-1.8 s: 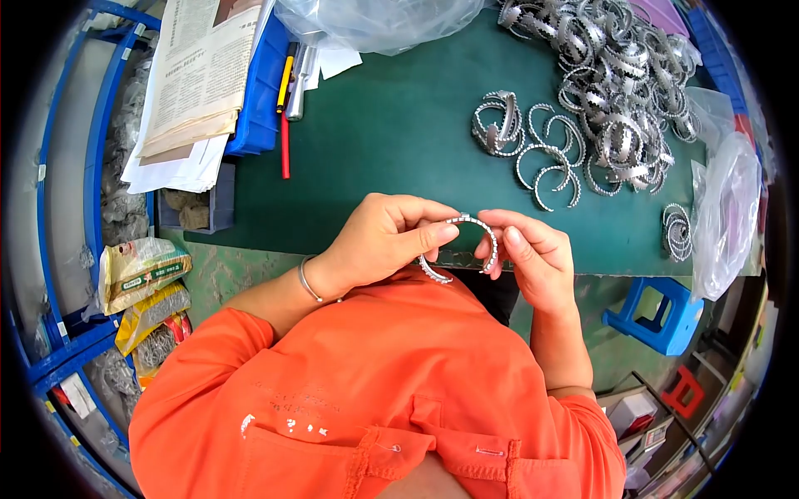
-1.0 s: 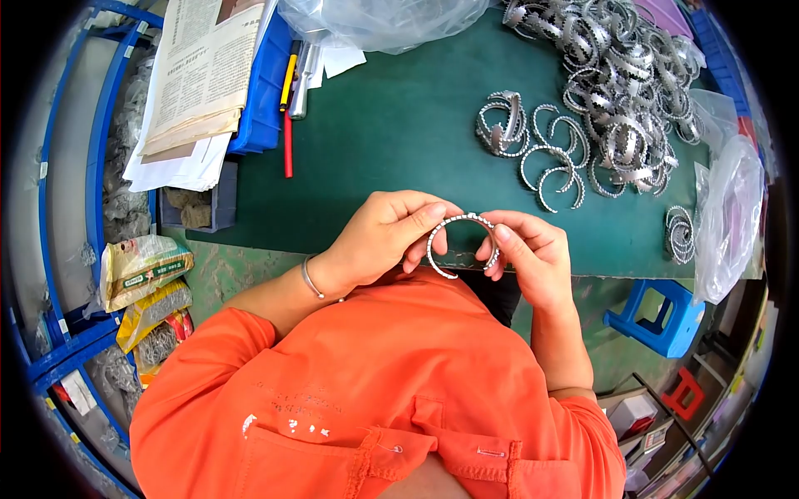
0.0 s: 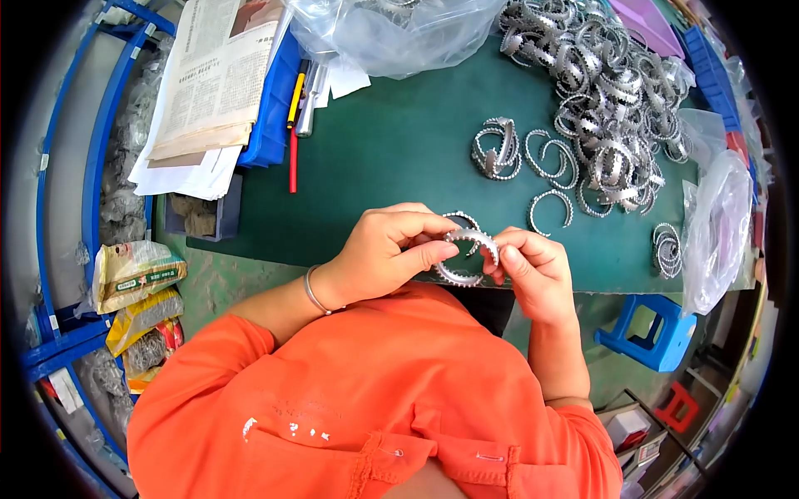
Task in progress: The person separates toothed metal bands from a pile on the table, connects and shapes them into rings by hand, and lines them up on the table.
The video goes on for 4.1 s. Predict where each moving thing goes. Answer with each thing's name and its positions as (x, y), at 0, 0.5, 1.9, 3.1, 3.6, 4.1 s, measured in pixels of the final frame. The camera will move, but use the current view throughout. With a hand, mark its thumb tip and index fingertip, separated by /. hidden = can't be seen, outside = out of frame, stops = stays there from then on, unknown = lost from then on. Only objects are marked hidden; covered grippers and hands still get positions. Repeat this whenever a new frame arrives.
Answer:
toothed metal band: (467, 257) (471, 246) (461, 241) (470, 241) stops
left hand: (448, 250)/(457, 231) (446, 261)/(458, 231) (445, 248)/(451, 241) (431, 225)/(452, 214) (435, 232)/(454, 236) (432, 226)/(453, 226)
right hand: (505, 248)/(487, 248) (496, 240)/(494, 223) (477, 252)/(471, 246) (512, 236)/(490, 234) (492, 249)/(486, 228) (499, 254)/(503, 229)

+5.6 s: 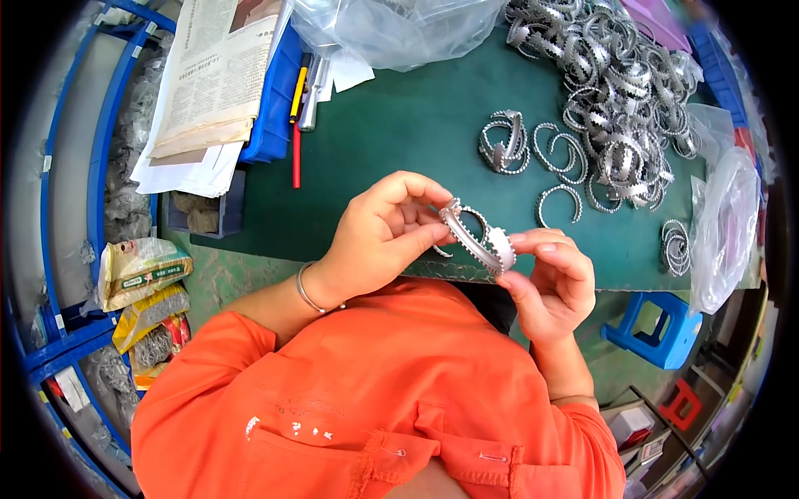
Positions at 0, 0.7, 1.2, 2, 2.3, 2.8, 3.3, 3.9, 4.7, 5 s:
toothed metal band: (477, 238) (458, 240) hidden hidden hidden hidden hidden hidden hidden hidden
toothed metal band: (559, 206) (559, 206) (559, 206) (463, 260) (470, 249) (473, 237) (476, 241) (461, 236) (470, 218) (466, 216)
left hand: (440, 229)/(446, 196) (451, 210)/(453, 191) outside (462, 239)/(467, 235) (459, 231)/(471, 222) (449, 255)/(468, 218) (446, 250)/(456, 227) (459, 258)/(463, 251) (436, 221)/(446, 188) (430, 220)/(441, 183)
right hand: (496, 275)/(534, 244) (493, 277)/(487, 268) (546, 237)/(560, 225) (518, 230)/(497, 221) (507, 228)/(490, 222) (500, 242)/(495, 224) (495, 251)/(500, 222) (504, 224)/(503, 209) (518, 203)/(493, 196) (514, 202)/(484, 190)

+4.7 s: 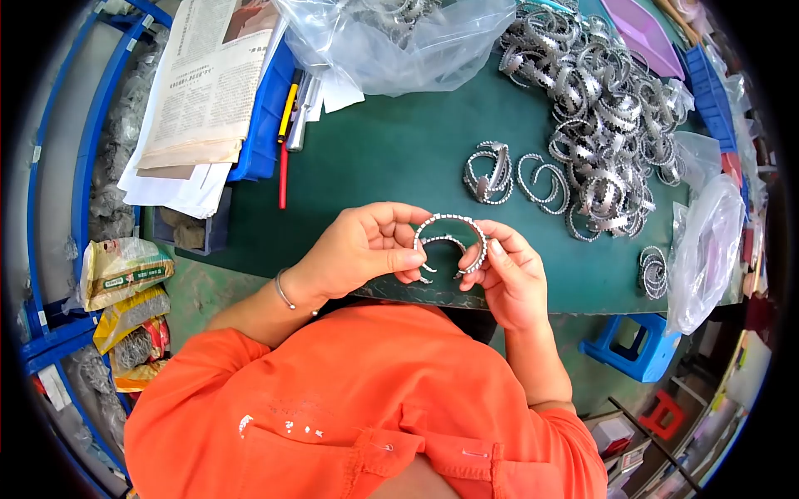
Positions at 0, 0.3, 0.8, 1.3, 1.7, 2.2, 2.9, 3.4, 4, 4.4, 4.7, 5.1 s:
toothed metal band: (451, 245) (446, 242) (446, 244) (447, 252) (449, 267) (427, 287) (456, 258) (447, 258) (455, 271) (460, 265) (448, 82) hidden
left hand: (418, 255)/(430, 220) (412, 254)/(425, 216) (404, 262)/(419, 226) (406, 262)/(418, 249) (399, 239)/(421, 238) (402, 243)/(425, 254) (413, 272)/(428, 240) (424, 291)/(434, 261) (431, 299)/(447, 270) (430, 294)/(439, 269) (415, 104)/(420, 94) (530, 140)/(541, 125)
right hand: (498, 238)/(474, 229) (495, 236)/(467, 223) (474, 252)/(467, 230) (468, 256)/(459, 241) (484, 260)/(466, 281) (445, 297)/(451, 273) (460, 286)/(455, 263) (459, 280)/(475, 244) (468, 278)/(474, 259) (471, 284)/(485, 265) unknown

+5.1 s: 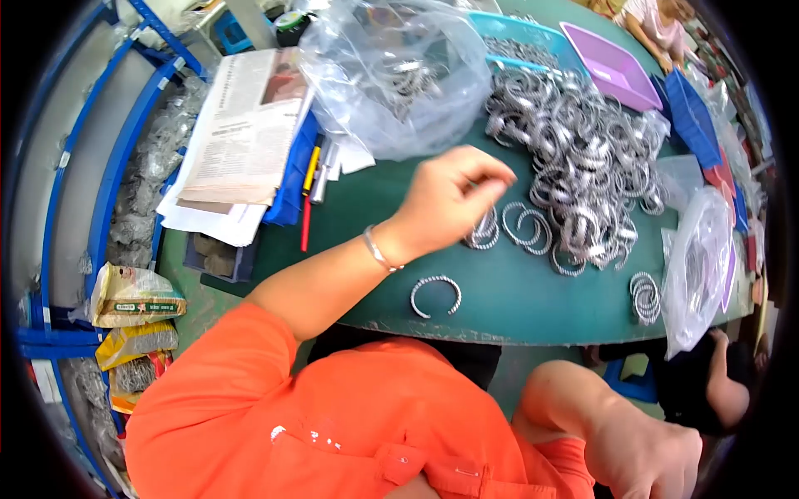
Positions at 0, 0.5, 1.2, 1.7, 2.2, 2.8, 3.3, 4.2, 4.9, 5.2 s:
toothed metal band: (521, 222) (519, 246) (439, 291) (430, 297) (448, 284) (453, 297) (441, 296) stops
left hand: (495, 186)/(503, 172) (504, 264)/(508, 257) (430, 279)/(441, 269) (423, 275)/(434, 277) (425, 291)/(435, 276) (425, 305)/(435, 289) (426, 308)/(432, 302) (422, 298)/(436, 283) (409, 276)/(429, 275) (409, 280)/(417, 285)

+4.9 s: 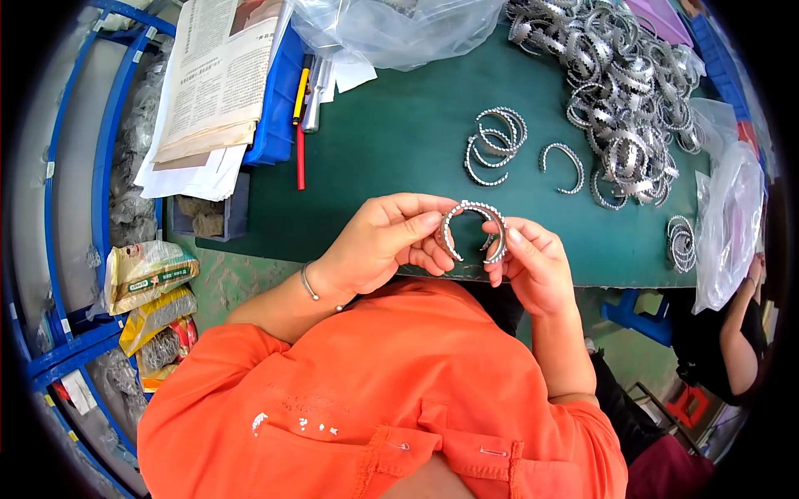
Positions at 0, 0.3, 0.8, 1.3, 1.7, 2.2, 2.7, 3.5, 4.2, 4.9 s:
toothed metal band: (474, 233) (476, 234) (479, 237) (483, 248) (479, 240) (495, 246) (491, 252) (483, 254) hidden hidden
toothed metal band: (563, 168) (563, 168) (563, 168) (563, 168) (563, 168) (563, 168) (563, 168) (563, 168) (565, 168) (487, 249)
left hand: (434, 211)/(458, 208) (435, 217)/(445, 222) (437, 218)/(455, 214) (447, 243)/(459, 216) (438, 234)/(438, 212) (468, 251)/(478, 230) (465, 268)/(475, 231) (467, 273)/(480, 221) outside (479, 244)/(490, 221)
right hand: (512, 227)/(489, 225) (509, 243)/(499, 220) (510, 252)/(507, 228) (493, 280)/(518, 234) (504, 261)/(513, 239) (534, 243)/(494, 235) (523, 255)/(531, 226) (509, 268)/(514, 246) (542, 183)/(554, 168) (528, 226)/(512, 217)

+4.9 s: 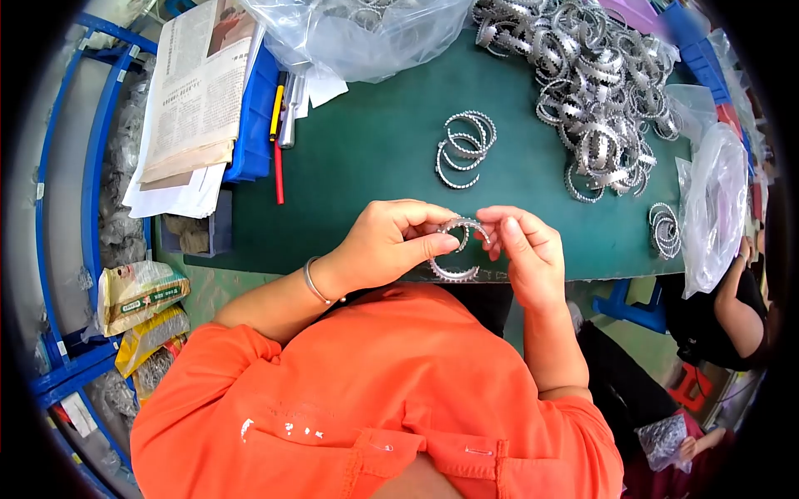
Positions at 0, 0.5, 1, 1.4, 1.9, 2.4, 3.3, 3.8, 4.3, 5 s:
toothed metal band: (459, 249) (463, 256) (465, 260) (466, 261) (452, 218) (468, 176) stops
clear bag of small metal rings: (664, 442) (664, 442) (664, 442) (664, 442) (664, 442) (664, 442) (664, 442) (671, 240) (655, 225) (666, 235)
left hand: (450, 245)/(461, 222) (450, 247)/(454, 240) (451, 245)/(455, 244) (450, 246)/(455, 246) (444, 221)/(448, 194) (459, 247)/(494, 195) (459, 240)/(477, 196) (454, 239)/(468, 205) (451, 238)/(464, 207) (458, 238)/(472, 208)
right hand: (498, 224)/(482, 217) (500, 231)/(490, 224) outside (653, 478)/(666, 457) (655, 385)/(631, 388) (629, 280)/(609, 301) (717, 280)/(748, 280) (721, 294)/(715, 285) (672, 230)/(673, 213) (736, 295)/(738, 283)

